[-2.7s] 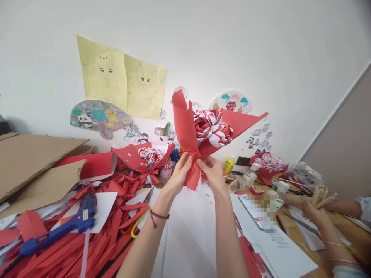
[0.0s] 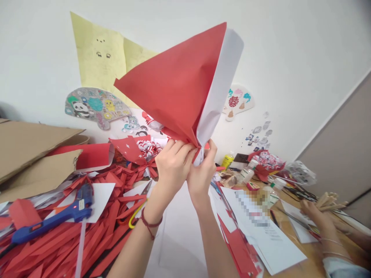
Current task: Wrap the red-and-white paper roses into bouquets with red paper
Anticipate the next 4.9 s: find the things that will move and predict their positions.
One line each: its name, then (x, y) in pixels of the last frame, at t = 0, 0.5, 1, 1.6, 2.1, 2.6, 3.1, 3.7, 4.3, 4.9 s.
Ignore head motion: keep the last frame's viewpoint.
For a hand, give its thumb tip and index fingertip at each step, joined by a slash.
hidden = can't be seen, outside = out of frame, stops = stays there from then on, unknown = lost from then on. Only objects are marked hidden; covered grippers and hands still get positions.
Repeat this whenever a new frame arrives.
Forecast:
red-wrapped paper rose bouquet: (184, 100) (187, 94) (179, 91) (183, 91) (180, 87) (173, 89) (176, 86) (178, 85) (167, 88) (168, 82)

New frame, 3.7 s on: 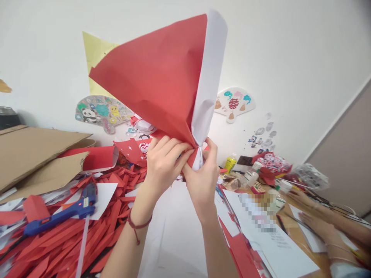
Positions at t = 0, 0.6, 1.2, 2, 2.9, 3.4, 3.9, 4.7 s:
red-wrapped paper rose bouquet: (172, 90) (162, 92) (163, 88) (157, 86) (166, 94) (187, 107) (185, 113) (196, 128)
left hand: (189, 149)/(191, 149) (187, 147)/(188, 150) (187, 148)/(187, 148) (187, 154)/(189, 156) (187, 152)/(188, 154) (188, 151)/(185, 152) (188, 150)/(180, 153) (187, 152)/(185, 155)
right hand: (187, 157)/(204, 137) (185, 157)/(200, 137) (185, 158)/(200, 136) (188, 162)/(201, 139) (187, 157)/(197, 138) (185, 155)/(193, 140) (179, 163)/(186, 146) (196, 153)/(184, 159)

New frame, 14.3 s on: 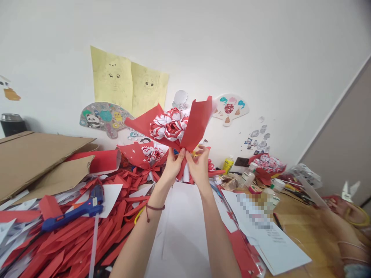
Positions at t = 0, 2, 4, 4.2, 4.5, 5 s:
red-wrapped paper rose bouquet: (177, 131) (201, 134) hidden hidden (190, 134) (191, 135)
left hand: (184, 149)/(181, 143) (191, 156)/(186, 149) unknown
right hand: (189, 151)/(196, 147) (204, 151)/(200, 152) unknown

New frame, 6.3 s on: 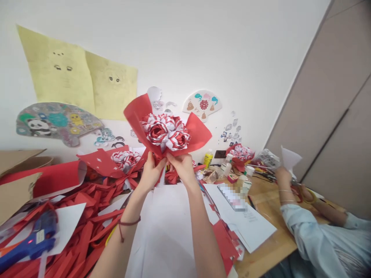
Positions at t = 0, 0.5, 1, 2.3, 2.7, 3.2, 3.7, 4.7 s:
right hand: (169, 153)/(168, 162) (217, 151)/(214, 146) (174, 157)/(172, 158) (165, 154)/(166, 168) (167, 155)/(169, 166) (172, 154)/(173, 163) (175, 154)/(173, 162) (204, 143)/(201, 156)

